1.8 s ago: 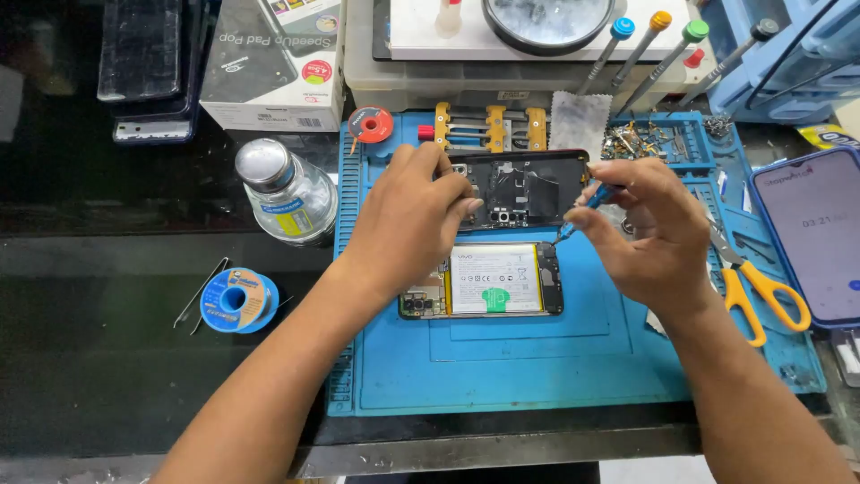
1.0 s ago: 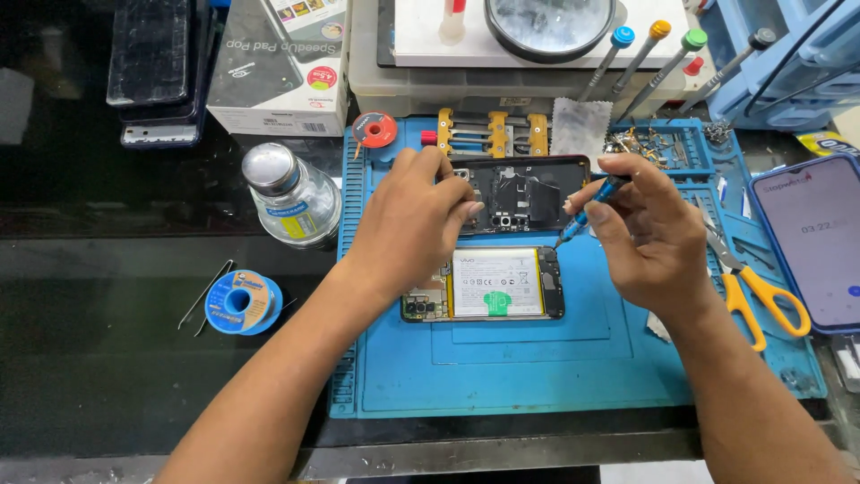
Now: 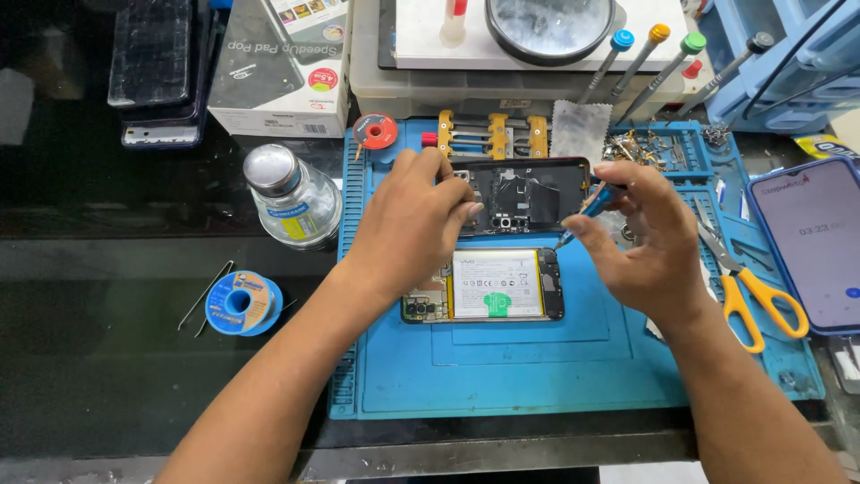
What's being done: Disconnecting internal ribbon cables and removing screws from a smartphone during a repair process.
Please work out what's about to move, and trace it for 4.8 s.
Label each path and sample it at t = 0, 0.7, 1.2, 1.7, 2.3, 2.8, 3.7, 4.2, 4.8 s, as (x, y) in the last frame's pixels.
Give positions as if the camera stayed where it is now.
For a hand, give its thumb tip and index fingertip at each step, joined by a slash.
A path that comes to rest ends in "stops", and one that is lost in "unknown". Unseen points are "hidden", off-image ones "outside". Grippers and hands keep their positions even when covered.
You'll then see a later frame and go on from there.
blue precision screwdriver: (591, 210) (591, 210) (591, 209) (599, 208) (589, 205) (633, 185) (593, 217) (590, 222) (589, 229)
left hand: (474, 206)/(462, 200) (473, 206)/(463, 201) (476, 209)/(464, 204) (479, 211)/(471, 209) (521, 244)/(508, 236) (492, 217)/(498, 215) (475, 201)/(472, 192) stops
right hand: (573, 223)/(601, 177) (602, 213)/(609, 159) (594, 215)/(610, 158) (598, 212)/(623, 155) (586, 210)/(635, 158) (630, 183)/(690, 135) (576, 212)/(615, 162) (564, 232)/(603, 185) (573, 246)/(592, 204)

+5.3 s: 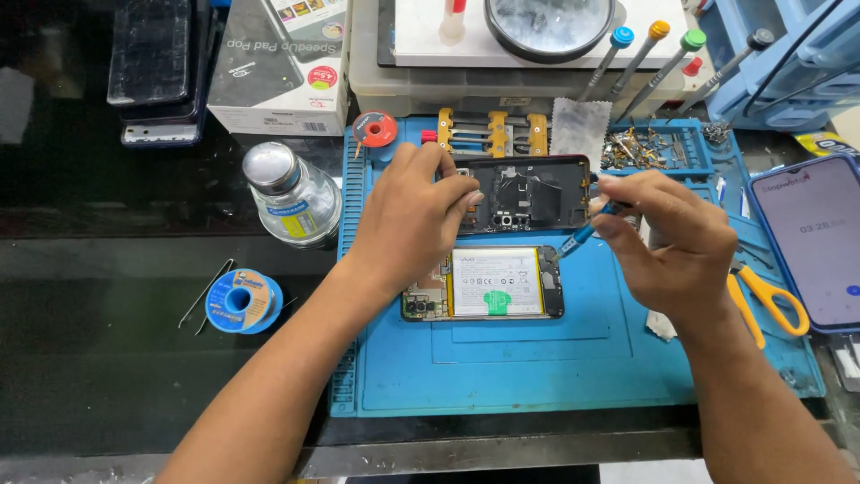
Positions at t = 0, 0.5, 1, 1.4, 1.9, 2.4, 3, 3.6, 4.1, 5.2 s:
blue precision screwdriver: (589, 226) (590, 226) (589, 221) (589, 224) (591, 220) (588, 220) (587, 220) (587, 221) (588, 220) (595, 210)
left hand: (473, 194)/(471, 190) (473, 194)/(470, 187) (474, 195)/(471, 187) (475, 196)/(470, 191) (475, 197)/(471, 192) (478, 201)/(475, 193) (493, 216)/(492, 208) (495, 216)/(494, 214) (501, 224)/(500, 219) (523, 248)/(512, 246)
right hand: (594, 219)/(608, 184) (583, 230)/(599, 189) (603, 218)/(604, 177) (569, 234)/(600, 189) (578, 224)/(599, 180) (585, 221)/(600, 174) (575, 234)/(600, 185) (579, 226)/(601, 181) (574, 231)/(600, 173) (590, 208)/(637, 163)

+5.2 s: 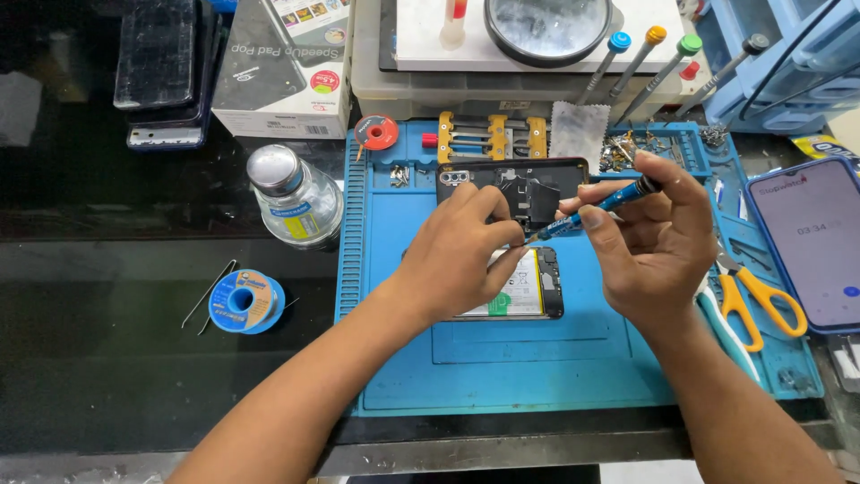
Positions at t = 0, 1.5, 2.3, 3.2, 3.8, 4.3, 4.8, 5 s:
blue precision screwdriver: (594, 211) (595, 224) (595, 237) (596, 236) (596, 234) (593, 239) (591, 236) (591, 231)
left hand: (523, 249)/(512, 247) (505, 307)/(512, 256) stops
right hand: (588, 209)/(634, 164) (578, 215)/(614, 172) (583, 238)/(613, 208) (617, 231)/(608, 197) (615, 230)/(608, 193) (594, 242)/(598, 210) (596, 245)/(601, 202) (605, 230)/(601, 188)

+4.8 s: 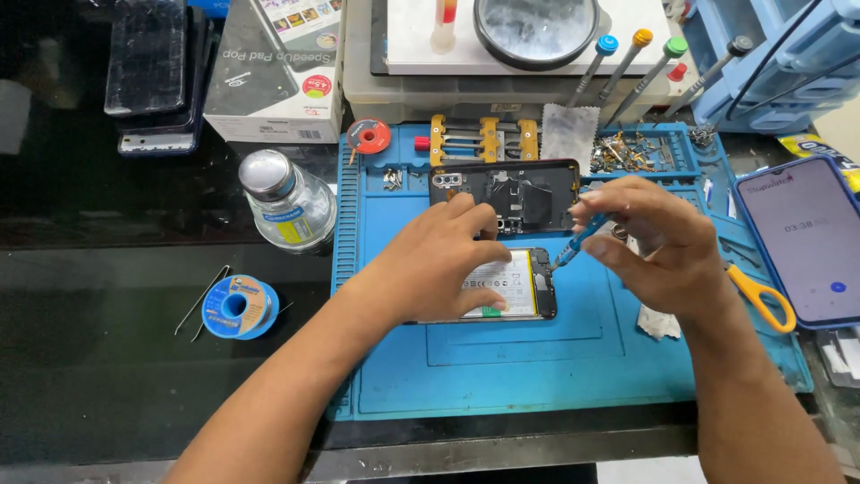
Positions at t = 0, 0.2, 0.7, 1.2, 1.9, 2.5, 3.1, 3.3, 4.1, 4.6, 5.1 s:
blue precision screwdriver: (582, 237) (582, 232) (581, 234) (580, 231) (580, 230) (581, 230) (579, 233) (581, 229) (587, 215) (629, 188) (629, 187)
left hand: (499, 308)/(504, 258) (498, 307)/(504, 259) (498, 308)/(504, 257) (497, 308)/(504, 259) (498, 307)/(503, 259) (498, 309)/(505, 257) (497, 308)/(505, 257) (501, 305)/(504, 256) (519, 263)/(509, 246) (486, 220)/(479, 218) (488, 223)/(488, 220)
right hand: (587, 245)/(591, 203) (596, 230)/(591, 189) (577, 241)/(585, 199) (572, 241)/(588, 192) (588, 225)/(589, 180) (587, 230)/(589, 177) (572, 238)/(584, 189) (585, 229)/(591, 179) (595, 213)/(628, 168) (645, 179)/(693, 134) (645, 178)/(691, 134)

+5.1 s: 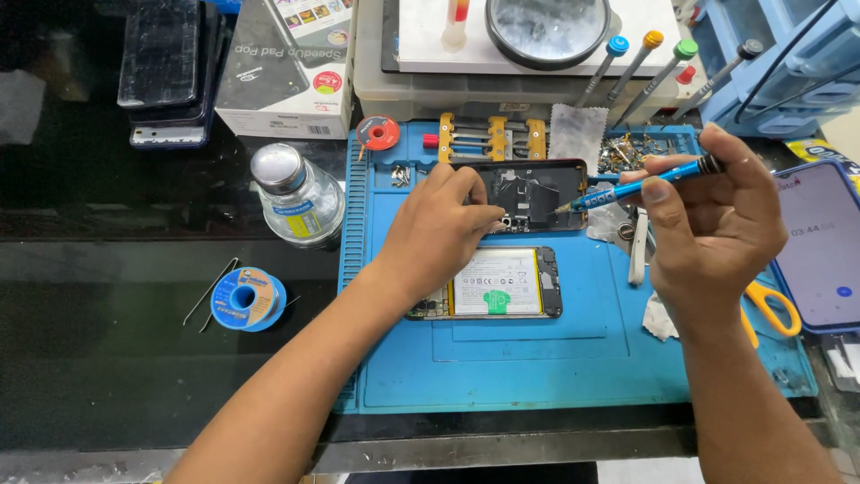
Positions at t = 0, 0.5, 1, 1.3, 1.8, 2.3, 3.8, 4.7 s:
blue precision screwdriver: (638, 187) (602, 224) (585, 229) (575, 238) stops
left hand: (496, 221)/(495, 218) (504, 313)/(516, 256) (505, 313)/(517, 256) (506, 311)/(516, 257) (506, 310)/(517, 255) (507, 313)/(515, 256) (509, 314)/(516, 259) (505, 307)/(513, 258)
right hand: (655, 178)/(702, 135) (601, 209)/(633, 168) (580, 221)/(603, 183) (561, 240)/(593, 200) (569, 238)/(582, 207) (591, 233)/(585, 195) (578, 239)/(580, 193) (565, 246)/(573, 203)

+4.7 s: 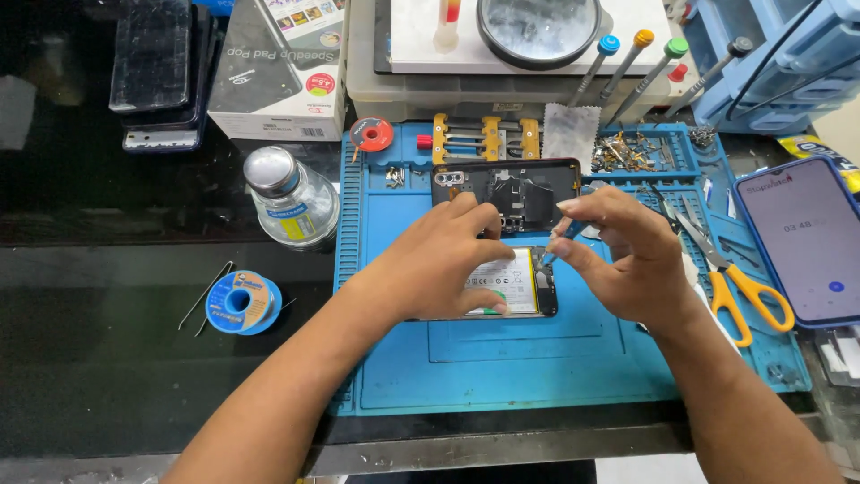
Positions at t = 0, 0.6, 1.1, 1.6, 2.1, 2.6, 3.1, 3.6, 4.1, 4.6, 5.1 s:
blue precision screwdriver: (564, 241) (565, 238) (571, 230) (572, 227) (569, 232) (570, 232) (575, 228) (585, 212) (616, 200) (587, 238) (580, 241)
left hand: (500, 307)/(507, 258) (501, 307)/(505, 258) (501, 307)/(507, 258) (498, 273)/(507, 256) (499, 271)/(510, 254) (499, 272)/(510, 254) (502, 271)/(509, 253) (512, 251)/(502, 242) (491, 227)/(489, 207) (503, 327)/(512, 258) (503, 326)/(512, 259)
right hand: (558, 246)/(565, 202) (560, 242)/(571, 193) (573, 233)/(585, 173) (577, 230)/(586, 167) (572, 232)/(580, 186) (573, 232)/(579, 184) (578, 231)/(588, 180) (596, 210)/(626, 168) (623, 195)/(658, 150) (580, 224)/(598, 180) (570, 228)/(585, 188)

